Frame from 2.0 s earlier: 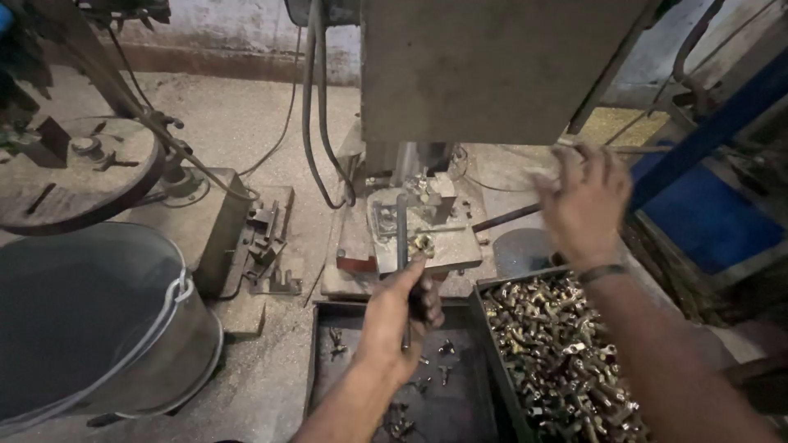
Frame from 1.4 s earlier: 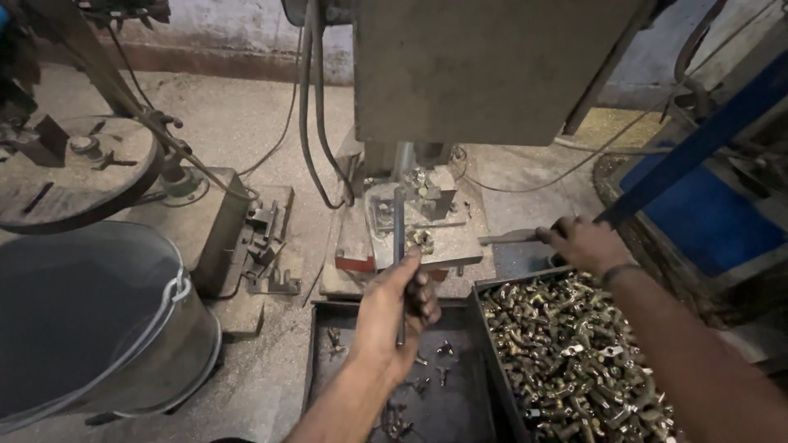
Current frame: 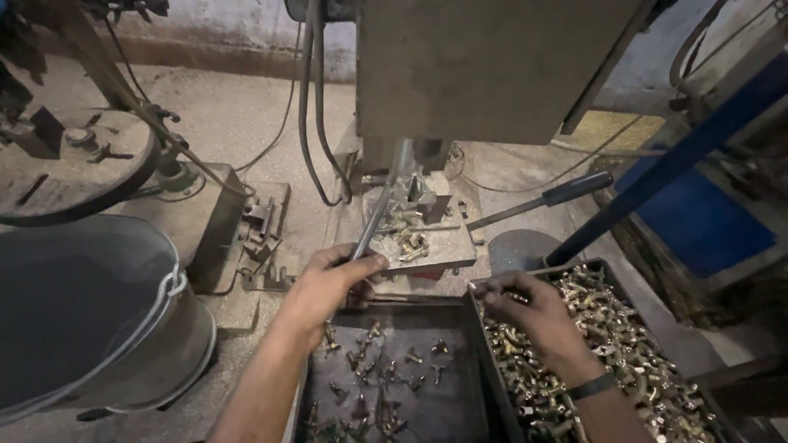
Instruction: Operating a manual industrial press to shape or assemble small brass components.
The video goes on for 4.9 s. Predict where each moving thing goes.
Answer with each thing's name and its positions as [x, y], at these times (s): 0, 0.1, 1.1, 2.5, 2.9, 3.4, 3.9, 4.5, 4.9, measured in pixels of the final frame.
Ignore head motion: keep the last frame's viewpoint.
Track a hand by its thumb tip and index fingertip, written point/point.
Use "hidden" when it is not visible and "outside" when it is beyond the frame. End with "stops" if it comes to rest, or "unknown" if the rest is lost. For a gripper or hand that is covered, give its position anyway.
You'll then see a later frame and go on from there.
steel clamp lever rod: [363, 249] [363, 249] [364, 247] [353, 247] [354, 246] [396, 265] [397, 260] [397, 260] [363, 257]
press lever with dark grip: [542, 202] [542, 202] [542, 202] [542, 202] [542, 202] [542, 202] [541, 230] [543, 203] [543, 203]
brass tee fitting: [478, 290] [461, 267] hidden [405, 194] [417, 186] stops
left hand: [378, 266]/[376, 266] [381, 266]/[374, 260] [385, 261]/[384, 257] [371, 258]/[370, 255] [372, 261]/[351, 249] [414, 259]/[412, 281] [412, 249]/[410, 275] [418, 257]/[418, 279] [382, 260]/[389, 269]
right hand: [491, 297]/[489, 289] [469, 286]/[467, 272] [422, 298]/[417, 234] [401, 218]/[410, 209] [402, 227]/[414, 206] [490, 181]/[502, 172] [544, 222]/[553, 212] [517, 285]/[520, 283] [482, 312]/[489, 298]

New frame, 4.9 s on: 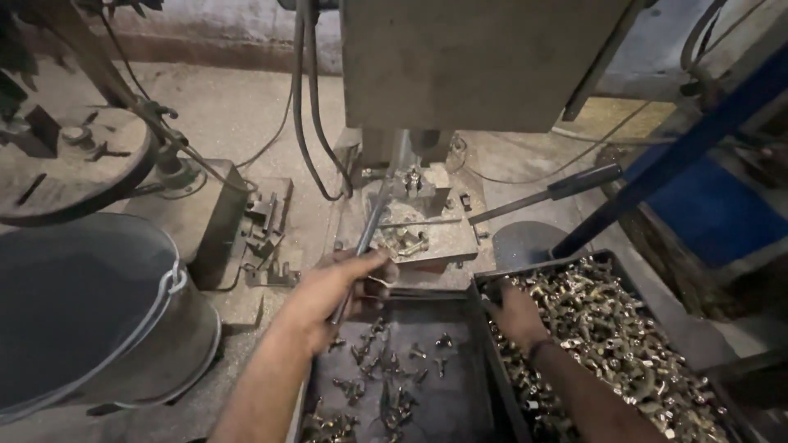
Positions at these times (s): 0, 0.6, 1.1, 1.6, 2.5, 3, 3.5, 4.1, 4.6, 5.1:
steel clamp lever rod: [362, 251] [349, 241] [366, 247] [363, 241] [392, 257] [392, 256] [356, 245] [358, 249] [391, 257] [395, 257]
press lever with dark grip: [548, 193] [548, 193] [548, 193] [548, 193] [547, 225] [547, 196] [547, 196] [547, 196] [545, 209] [549, 229]
brass tee fitting: hidden [474, 229] [413, 177] [413, 177] [413, 177] [413, 177] hidden hidden hidden hidden
left hand: [381, 254]/[389, 264] [366, 252]/[366, 254] [385, 245]/[381, 264] [382, 251]/[378, 262] [411, 250]/[411, 273] [417, 258]/[419, 281] [371, 257]/[370, 263] [375, 258]/[351, 256] [410, 253]/[406, 282] [414, 254]/[411, 278]
right hand: [486, 305]/[493, 290] [464, 257]/[467, 241] [435, 207]/[453, 200] [402, 234]/[414, 203] [548, 224]/[547, 213] [521, 289]/[517, 279] [510, 310]/[498, 298] [406, 194]/[420, 181] [559, 188]/[581, 171] [558, 227]/[553, 216]

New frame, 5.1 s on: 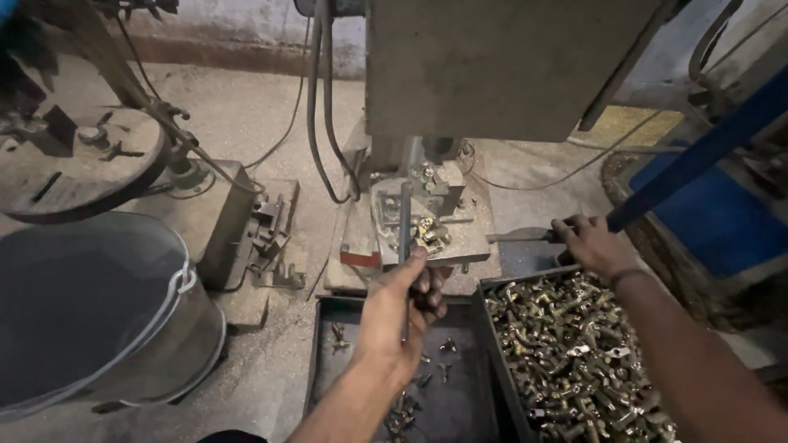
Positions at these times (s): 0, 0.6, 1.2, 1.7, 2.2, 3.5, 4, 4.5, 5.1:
steel clamp lever rod: [405, 260] [401, 263] [361, 246] [364, 245] [404, 257] [385, 257] [368, 245] [377, 256] [367, 244]
press lever with dark grip: [557, 234] [554, 199] stops
brass tee fitting: hidden hidden [511, 262] [420, 186] [429, 183] [429, 183] hidden hidden hidden
brass tee fitting: hidden hidden hidden hidden hidden hidden [532, 267] [439, 294] [436, 239]
left hand: [424, 257]/[420, 280] [426, 268]/[425, 295] [377, 258]/[380, 268] [381, 259]/[371, 259] [422, 257]/[417, 286] [407, 273]/[405, 286] [388, 261]/[387, 246] [400, 253]/[410, 225] [378, 259]/[383, 250]
right hand: [564, 232]/[559, 221] [519, 303]/[527, 291] [514, 283]/[511, 264] [422, 209]/[438, 207] [574, 177]/[597, 164] [527, 323]/[524, 308] [518, 275]/[523, 254] [432, 309]/[439, 236] [439, 264]/[438, 248]

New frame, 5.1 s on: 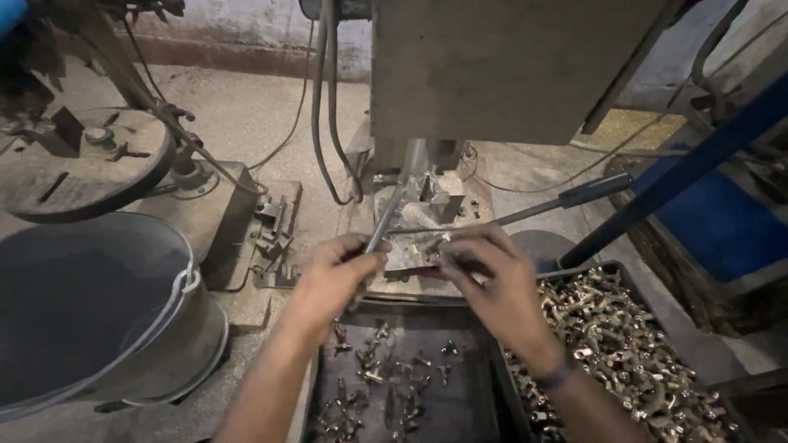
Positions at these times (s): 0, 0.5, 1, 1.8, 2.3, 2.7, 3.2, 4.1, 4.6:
steel clamp lever rod: [371, 249] [385, 258] [408, 267] [408, 261] [381, 254] [366, 252] [402, 266] stops
press lever with dark grip: [559, 202] [559, 202] [561, 205] [560, 225] [557, 202] [557, 202] [557, 202] [557, 235] [558, 202]
brass tee fitting: [438, 244] [427, 188] [433, 185] [433, 185] [433, 185] [433, 185] hidden hidden hidden
brass tee fitting: hidden hidden hidden hidden hidden [492, 255] [429, 185] stops
left hand: [381, 263]/[386, 254] [411, 259]/[411, 271] [423, 252]/[424, 278] [427, 248]/[426, 269] [400, 258]/[398, 275] [384, 258]/[379, 262] [422, 261]/[421, 284] [426, 252]/[422, 281] [430, 265]/[427, 281]
right hand: [441, 268]/[440, 253] [434, 216]/[443, 211] [559, 190]/[579, 176] [596, 220]/[612, 211] [532, 328]/[519, 311] [496, 261]/[502, 253] [448, 190]/[457, 185] [569, 228]/[573, 226] [519, 337]/[513, 321]

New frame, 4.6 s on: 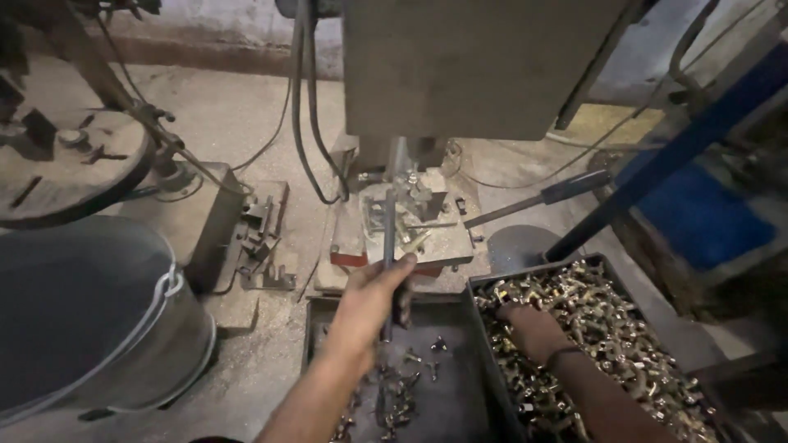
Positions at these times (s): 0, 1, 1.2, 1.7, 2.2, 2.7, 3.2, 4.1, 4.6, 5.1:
steel clamp lever rod: [388, 262] [369, 254] [371, 257] [348, 250] [389, 264] [387, 263] [389, 260] [348, 252] [354, 252] [386, 262]
press lever with dark grip: [540, 198] [540, 198] [540, 198] [540, 198] [540, 198] [536, 230] [533, 206] [533, 206] [533, 206] [536, 217]
brass tee fitting: [412, 183] [407, 250] [406, 263] hidden hidden hidden hidden hidden hidden hidden
brass tee fitting: hidden [501, 299] [504, 296] [417, 235] [410, 183] [410, 183] [410, 183] [410, 183] hidden hidden
brass tee fitting: hidden hidden hidden hidden hidden hidden hidden [493, 290] [406, 183] [409, 184]
left hand: [412, 262]/[410, 278] [394, 237]/[389, 196] [392, 243]/[407, 229] [360, 260]/[366, 250] [407, 247]/[404, 275] [402, 249]/[399, 272] [407, 250]/[406, 272] [367, 252]/[371, 268] [373, 257]/[373, 271] [402, 249]/[397, 277]
right hand: [504, 331]/[498, 316] [499, 310]/[500, 297] [498, 313]/[496, 305] [425, 243]/[433, 230] [476, 173]/[489, 161] [544, 217]/[553, 209] [581, 239]/[580, 241] [499, 299]/[500, 289] [405, 200]/[410, 190] [546, 203]/[563, 190]

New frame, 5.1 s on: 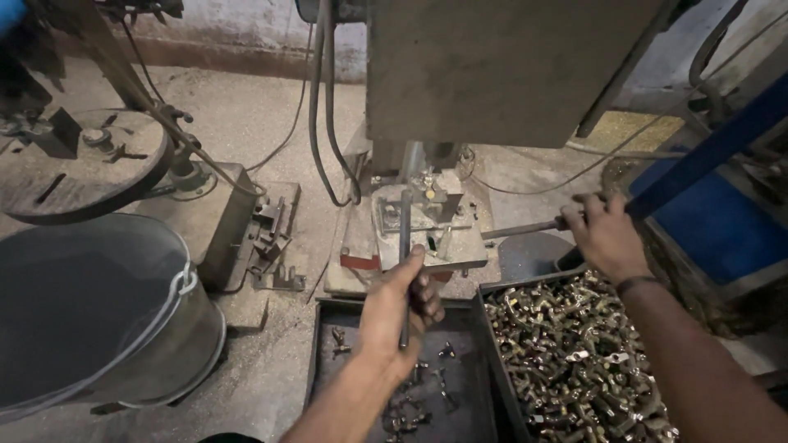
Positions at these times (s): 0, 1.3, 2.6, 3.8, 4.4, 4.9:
steel clamp lever rod: [404, 266] [368, 251] [402, 270] [368, 259] [371, 258] [405, 272]
press lever with dark grip: [555, 224] [563, 208] [552, 237] [553, 210] stops
brass tee fitting: hidden hidden hidden hidden [437, 221] [427, 193]
left hand: [420, 254]/[415, 282] [384, 257]/[383, 275] [418, 259]/[411, 286] [386, 262]/[384, 278] [390, 264]/[384, 279] [425, 266]/[419, 298]
right hand: [565, 210]/[582, 197] [522, 335]/[517, 331] [563, 228]/[562, 213] [519, 378]/[505, 358] [435, 238]/[437, 225] [513, 190]/[530, 191]

